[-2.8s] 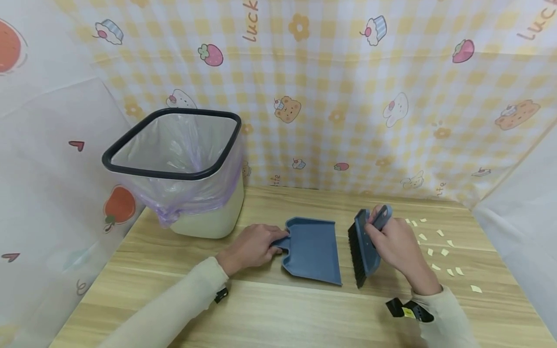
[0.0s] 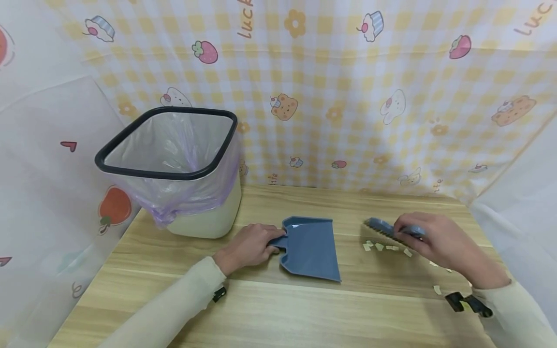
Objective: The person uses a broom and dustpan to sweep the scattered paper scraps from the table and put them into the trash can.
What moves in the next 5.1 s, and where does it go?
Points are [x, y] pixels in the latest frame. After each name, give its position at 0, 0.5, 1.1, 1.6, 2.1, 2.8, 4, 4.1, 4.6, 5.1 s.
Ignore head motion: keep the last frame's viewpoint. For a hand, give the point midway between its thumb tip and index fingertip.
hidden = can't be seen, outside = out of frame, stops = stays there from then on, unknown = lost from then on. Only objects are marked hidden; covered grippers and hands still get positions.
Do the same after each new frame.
blue dustpan: [310, 248] [310, 249] [309, 249] [310, 249] [310, 248] [310, 248] [310, 249] [310, 248] [310, 245] [310, 231]
blue hand brush with black bristles: [389, 231] [420, 243] [391, 244] [378, 243] [379, 246] [351, 245] [357, 238] [359, 239] [361, 243] [359, 244]
bunch of yellow paper scraps: [385, 247] [386, 248] [375, 247] [362, 247] [362, 246] [336, 247] [311, 251] [311, 251] [312, 247] [312, 234]
right hand: [393, 236] [416, 224] [388, 231] [374, 234] [371, 234] [345, 230] [361, 218] [364, 220] stops

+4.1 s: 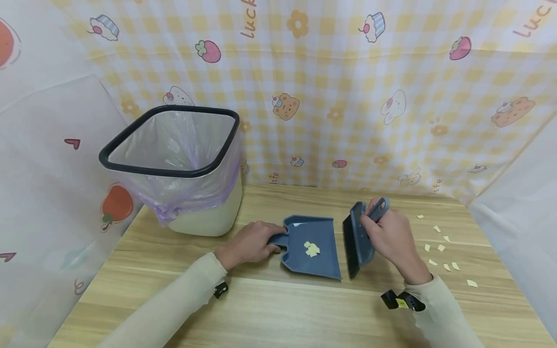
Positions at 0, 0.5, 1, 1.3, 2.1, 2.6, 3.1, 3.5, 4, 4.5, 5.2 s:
blue dustpan: [311, 246] [311, 243] [310, 230] [315, 219] [301, 173] [242, 138] [176, 139] [151, 128] [161, 126] [158, 122] [189, 123]
bunch of yellow paper scraps: [312, 249] [312, 245] [313, 232] [318, 223] [307, 176] [250, 139] [185, 136] [161, 136] [194, 158] hidden hidden
left hand: [280, 240] [281, 238] [278, 228] [278, 218] [258, 172] [197, 141] [128, 143] [95, 138] [103, 117] [94, 114] [137, 136]

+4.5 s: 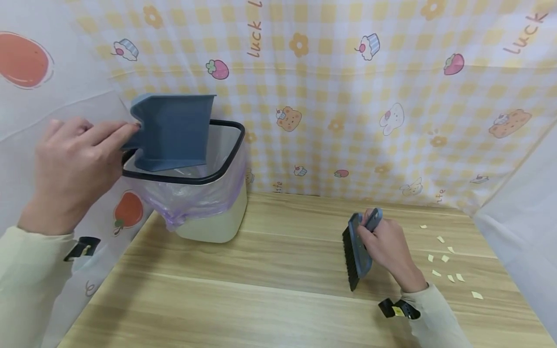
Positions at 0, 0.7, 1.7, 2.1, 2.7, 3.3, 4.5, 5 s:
blue dustpan: [171, 132] [199, 133] [300, 210] [312, 237] [315, 247] stops
blue hand brush with black bristles: [358, 248] [357, 248] [358, 248] [359, 248] [357, 249] [358, 247] [419, 231] [507, 258]
left hand: [116, 126] [152, 145] [260, 210] [277, 231] [287, 240] stops
right hand: [361, 229] [361, 228] [360, 228] [361, 228] [362, 228] [362, 228] [430, 216] [525, 243]

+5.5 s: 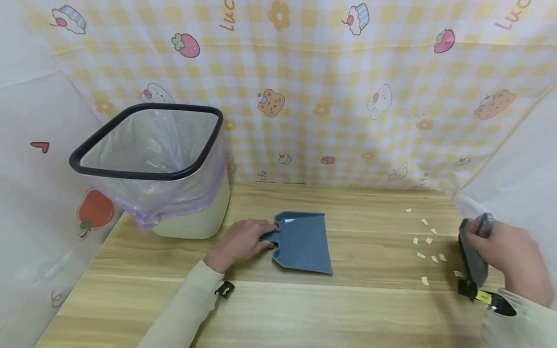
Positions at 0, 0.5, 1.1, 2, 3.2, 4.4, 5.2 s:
blue hand brush with black bristles: [473, 251] [441, 247] [402, 234] [392, 230] [390, 229] [378, 236] [347, 234]
bunch of yellow paper scraps: [433, 259] [425, 258] [387, 245] [378, 244] [370, 242] [368, 242] [332, 243]
right hand: [482, 238] [434, 232] [405, 215] [390, 223] [407, 216] [377, 225] [352, 212]

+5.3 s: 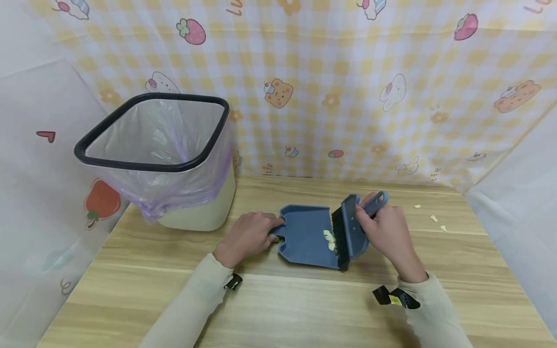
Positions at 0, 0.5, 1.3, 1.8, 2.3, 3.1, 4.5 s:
blue dustpan: [307, 236] [307, 236] [306, 235] [308, 228] [308, 208] [272, 145] [134, 119]
blue hand brush with black bristles: [351, 230] [350, 228] [366, 231] stops
bunch of yellow paper scraps: [330, 240] [316, 239] [317, 239] [319, 232] [324, 210] [292, 146] [156, 124]
left hand: [276, 229] [276, 228] [277, 229] [277, 223] [273, 209] [229, 148] [78, 134]
right hand: [357, 209] [359, 208] [372, 211] stops

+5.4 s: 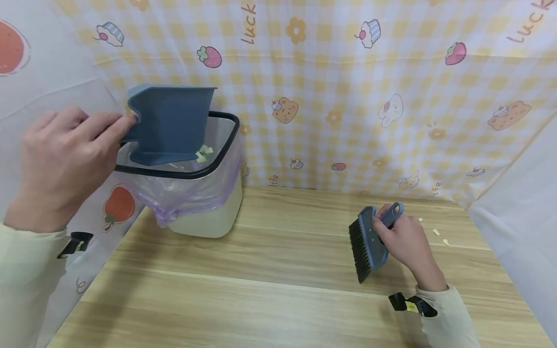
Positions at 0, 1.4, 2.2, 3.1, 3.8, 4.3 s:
blue dustpan: [169, 125] [245, 152] [305, 218] [310, 245] stops
left hand: [116, 116] [199, 160] [271, 214] [281, 239] stops

